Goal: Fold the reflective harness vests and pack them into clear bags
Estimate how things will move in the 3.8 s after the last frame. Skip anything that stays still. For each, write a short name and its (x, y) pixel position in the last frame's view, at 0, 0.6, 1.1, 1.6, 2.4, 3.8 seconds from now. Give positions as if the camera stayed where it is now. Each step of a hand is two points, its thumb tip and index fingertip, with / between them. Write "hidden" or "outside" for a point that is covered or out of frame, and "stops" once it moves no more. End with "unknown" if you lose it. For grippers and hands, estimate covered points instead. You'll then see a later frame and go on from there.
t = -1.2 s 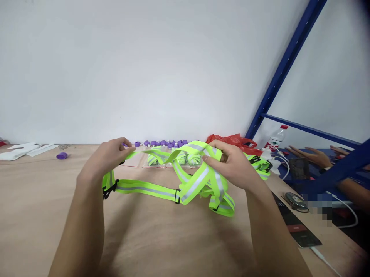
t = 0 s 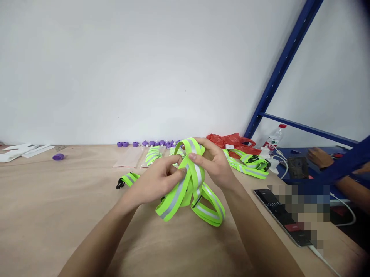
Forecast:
neon green reflective harness vest: (185, 187) (178, 185) (173, 175) (144, 151) (111, 149) (157, 194)
left hand: (188, 170)/(184, 176) (179, 157)/(178, 168) (164, 145)/(162, 153) (115, 136)/(117, 139) (48, 117)/(28, 131) (148, 123)/(151, 125)
right hand: (189, 153)/(186, 142) (185, 152)/(191, 158) (184, 182)/(179, 180) (191, 189)/(195, 184) (206, 154)/(207, 161) (192, 161)/(191, 166)

